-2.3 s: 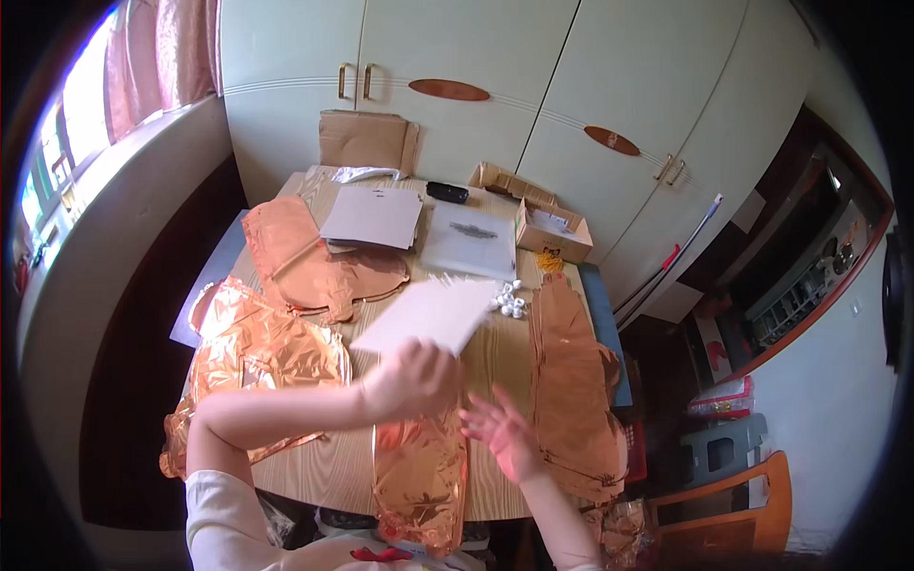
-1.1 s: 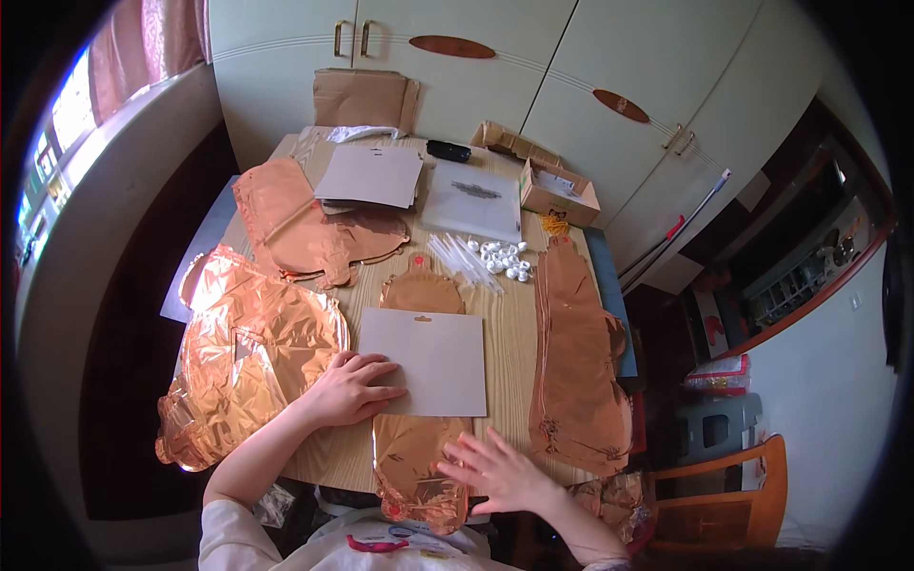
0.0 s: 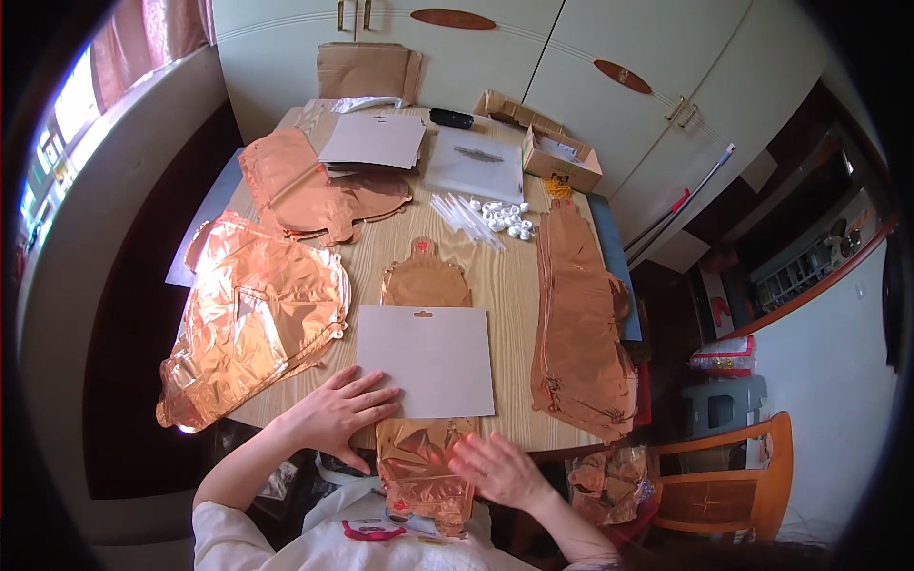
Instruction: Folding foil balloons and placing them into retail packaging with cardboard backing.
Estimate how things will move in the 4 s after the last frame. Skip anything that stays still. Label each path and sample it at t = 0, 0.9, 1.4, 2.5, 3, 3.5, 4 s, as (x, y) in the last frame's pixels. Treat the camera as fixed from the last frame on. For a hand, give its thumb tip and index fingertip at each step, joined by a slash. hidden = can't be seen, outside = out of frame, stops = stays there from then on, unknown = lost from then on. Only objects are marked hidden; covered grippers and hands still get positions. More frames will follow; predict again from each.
copper foil balloon: (426, 425) (428, 420) (428, 420) (432, 344) (429, 343) stops
left hand: (373, 472)/(396, 404) (372, 452)/(391, 398) (373, 450)/(391, 398) (390, 391)/(379, 384) (387, 383)/(377, 382) (385, 383)/(378, 381) (457, 461)/(448, 403)
right hand: (470, 480)/(452, 454) (475, 458)/(468, 403) unknown

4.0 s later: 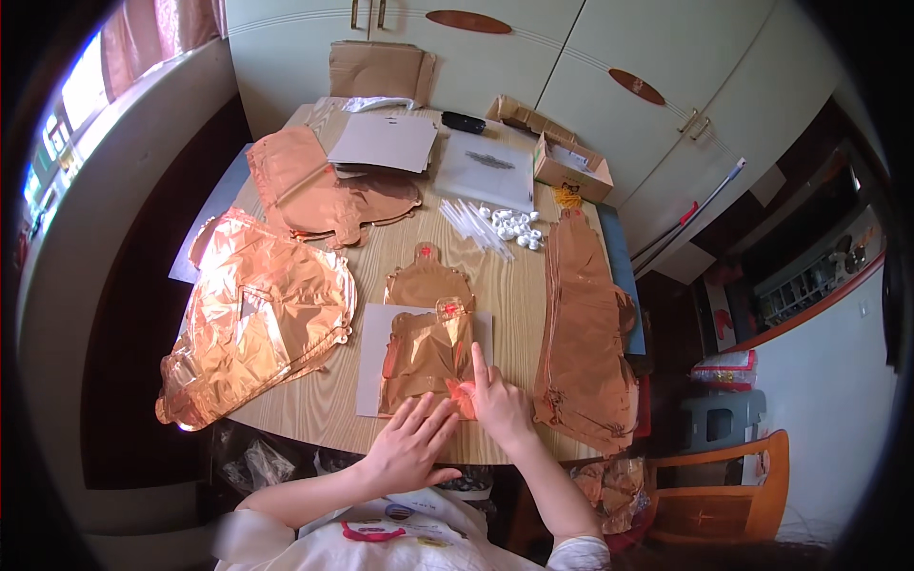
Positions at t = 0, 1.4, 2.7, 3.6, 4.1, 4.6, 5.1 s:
grey cardboard backing card with FALL print: (426, 360) (426, 360) (489, 312) (536, 330) stops
copper foil balloon: (427, 350) (429, 350) (429, 394) (432, 374) stops
right hand: (460, 387)/(475, 348) (457, 354)/(469, 319) (563, 304)/(565, 307) (416, 421)/(428, 373) (435, 359)/(451, 315) (386, 399)/(377, 356) (434, 299)/(435, 262)

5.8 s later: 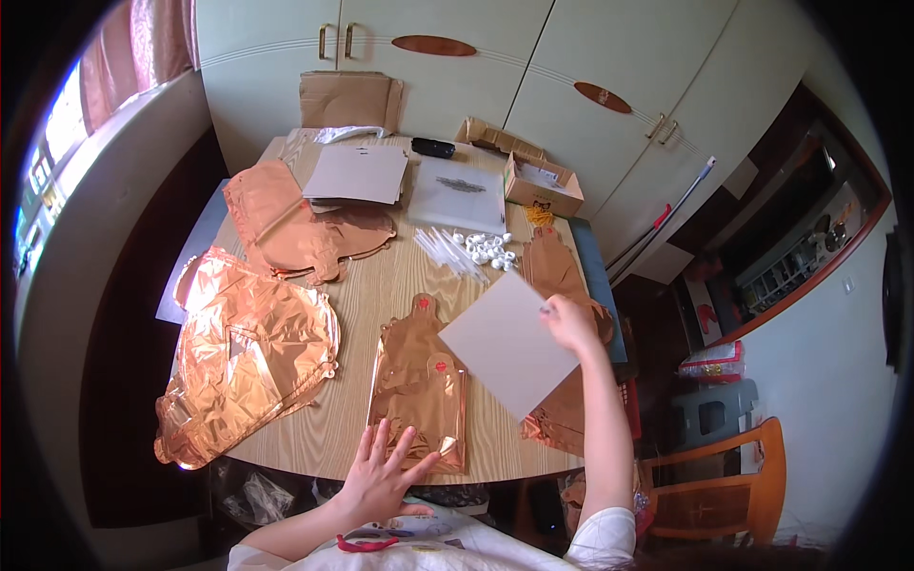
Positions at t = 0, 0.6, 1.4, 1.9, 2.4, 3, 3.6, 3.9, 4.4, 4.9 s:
grey cardboard backing card with FALL print: (511, 343) (413, 463) (412, 438) (414, 433) (414, 445) stops
copper foil balloon: (418, 391) (421, 359) (421, 359) (419, 349) (418, 348) (410, 359) (411, 414) (412, 421) (418, 411) (420, 403)
left hand: (433, 511)/(437, 455) (415, 515)/(407, 481) (442, 476)/(438, 431) (445, 471)/(440, 426) unknown
right hand: (539, 320)/(550, 309) (419, 426)/(403, 403) (450, 385)/(444, 375) (452, 353)/(458, 325) (442, 351)/(448, 348) (438, 363)/(436, 355) (454, 414)/(446, 407) (450, 431)/(438, 419) (451, 439)/(438, 428) (450, 430)/(436, 414)

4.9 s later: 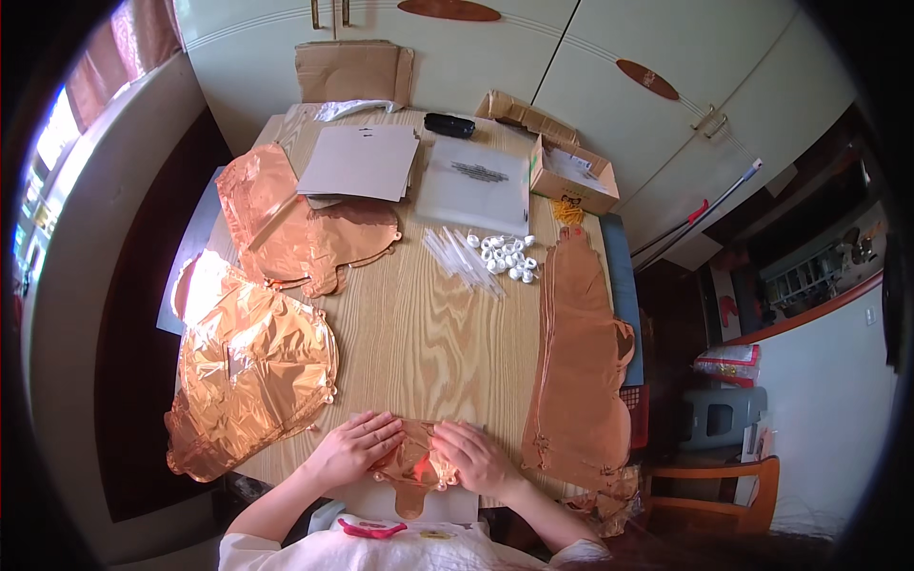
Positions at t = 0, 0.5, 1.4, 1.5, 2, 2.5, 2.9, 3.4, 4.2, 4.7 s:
left hand: (382, 456)/(402, 431) (379, 470)/(398, 440) (404, 475)/(381, 409) (399, 474)/(376, 408) (419, 437)/(440, 402) (425, 448)/(457, 428) stops
right hand: (450, 456)/(437, 440) (448, 459)/(437, 432) (436, 468)/(446, 427) (434, 469)/(449, 425) (436, 466)/(456, 422) (409, 500)/(423, 463) (414, 478)/(421, 461) (424, 466)/(425, 466) (424, 470)/(424, 468) (421, 491)/(422, 478)

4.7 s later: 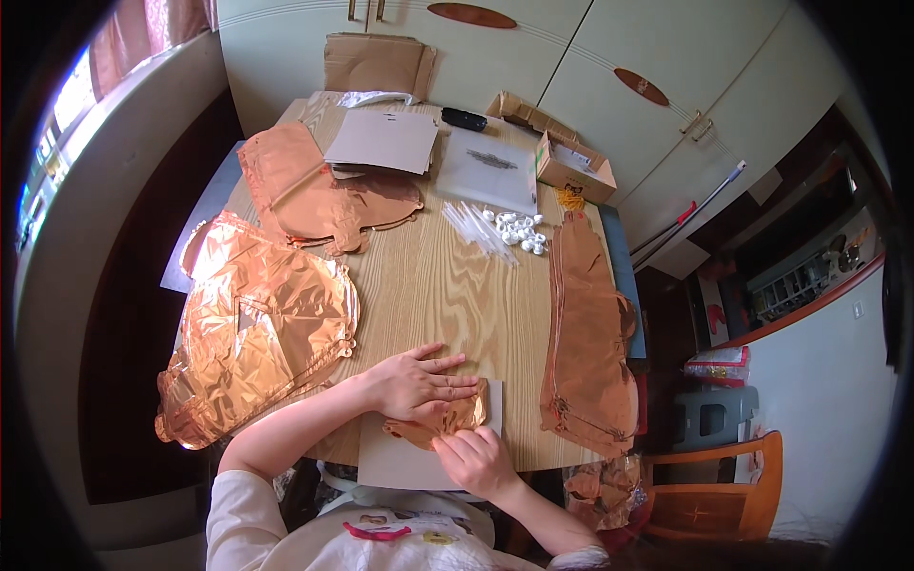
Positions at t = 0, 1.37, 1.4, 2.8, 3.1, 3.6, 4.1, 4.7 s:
grey cardboard backing card with FALL print: (430, 435) (430, 435) (430, 435) (430, 435) (430, 435) (430, 435) (491, 505) (537, 391)
copper foil balloon: (434, 413) (429, 406) (429, 406) (429, 404) (429, 406) (432, 406) (429, 413) (418, 433)
left hand: (444, 408)/(475, 388) (440, 437)/(471, 413) (440, 437)/(470, 411) (422, 465)/(440, 416) (464, 417)/(477, 364) (461, 419)/(481, 379) (460, 429)/(478, 385) (408, 469)/(433, 446)
right hand: (438, 456)/(440, 441) (471, 395)/(466, 373) (470, 396)/(465, 373) (446, 438)/(471, 369) (443, 440)/(468, 372) (439, 492)/(441, 463) (529, 529)/(526, 528) (585, 417)/(584, 401)

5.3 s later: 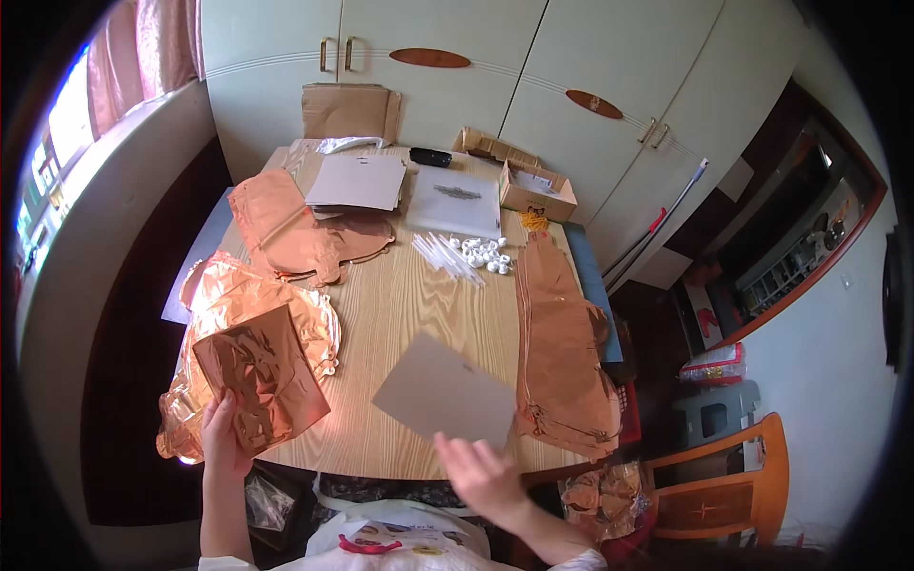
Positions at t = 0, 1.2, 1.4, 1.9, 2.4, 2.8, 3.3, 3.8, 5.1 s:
grey cardboard backing card with FALL print: (447, 397) (418, 416) (417, 418) (415, 416) (413, 416) (394, 451) (369, 417) (363, 397) (379, 449)
copper foil balloon: (261, 380) (413, 418) (409, 419) (412, 418) (408, 418) (384, 452) (359, 424) (354, 409) (369, 452)
clear plastic packaging bag: hidden hidden hidden hidden hidden (452, 204) (452, 204) (448, 205) (440, 352)
left hand: (229, 393)/(239, 383) (382, 420)/(389, 410) (368, 421)/(350, 380) (407, 470)/(396, 388) (392, 467)/(369, 392) (356, 501)/(362, 500) (344, 467)/(352, 459) (346, 450)/(352, 457) (350, 485)/(358, 480)
right hand: (457, 458)/(444, 435) (427, 434)/(429, 372) (426, 436)/(429, 371) (432, 449)/(429, 373) (445, 457)/(428, 373) (427, 483)/(400, 402) (448, 243)/(451, 222) (450, 222)/(447, 214) (420, 383)/(423, 367)

